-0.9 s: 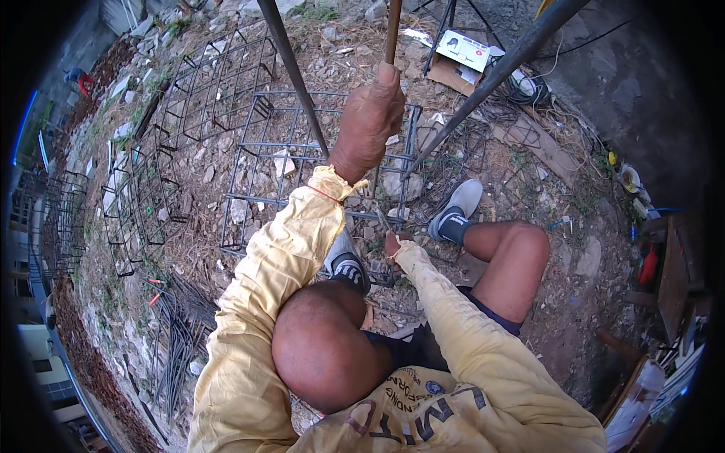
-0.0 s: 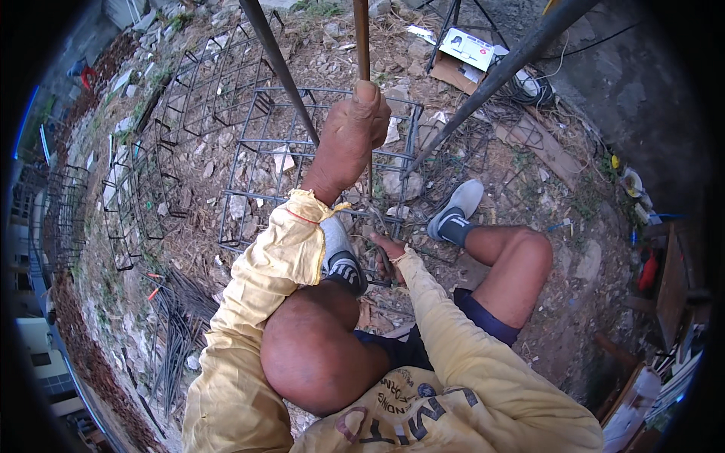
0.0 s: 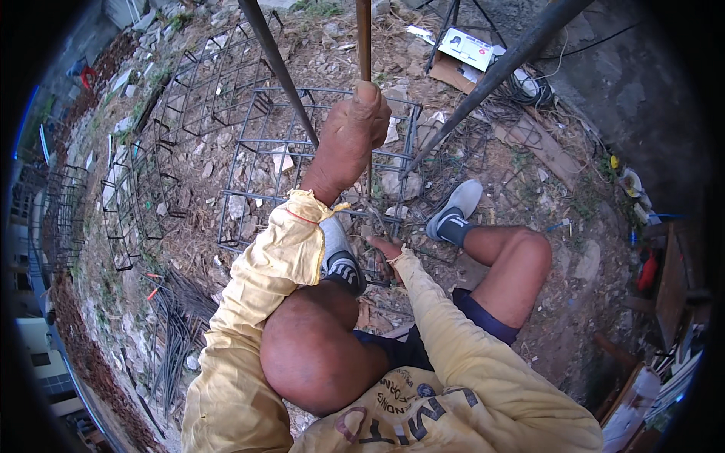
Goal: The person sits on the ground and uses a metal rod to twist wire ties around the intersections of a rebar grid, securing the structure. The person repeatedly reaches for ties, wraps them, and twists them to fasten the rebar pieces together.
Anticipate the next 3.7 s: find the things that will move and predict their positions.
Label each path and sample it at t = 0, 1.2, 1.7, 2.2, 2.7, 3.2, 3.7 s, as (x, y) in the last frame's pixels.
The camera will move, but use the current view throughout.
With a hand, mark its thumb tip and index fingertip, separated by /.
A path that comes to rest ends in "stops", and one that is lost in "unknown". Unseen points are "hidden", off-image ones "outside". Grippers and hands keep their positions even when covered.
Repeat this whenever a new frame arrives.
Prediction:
rusty brown rebar rod: (365, 72) (374, 83) (375, 85) (376, 87) (376, 87) (379, 87) (382, 90)
left hand: (349, 85)/(358, 135) (360, 95)/(365, 142) (369, 97)/(371, 143) (369, 98)/(365, 142) (371, 100)/(369, 143) (371, 100)/(373, 145) (377, 101)/(375, 145)
right hand: (367, 238)/(374, 244) (373, 249)/(389, 241) (367, 246)/(373, 246) (373, 235)/(385, 237) (382, 229)/(366, 245) (374, 229)/(367, 244) (381, 234)/(364, 248)

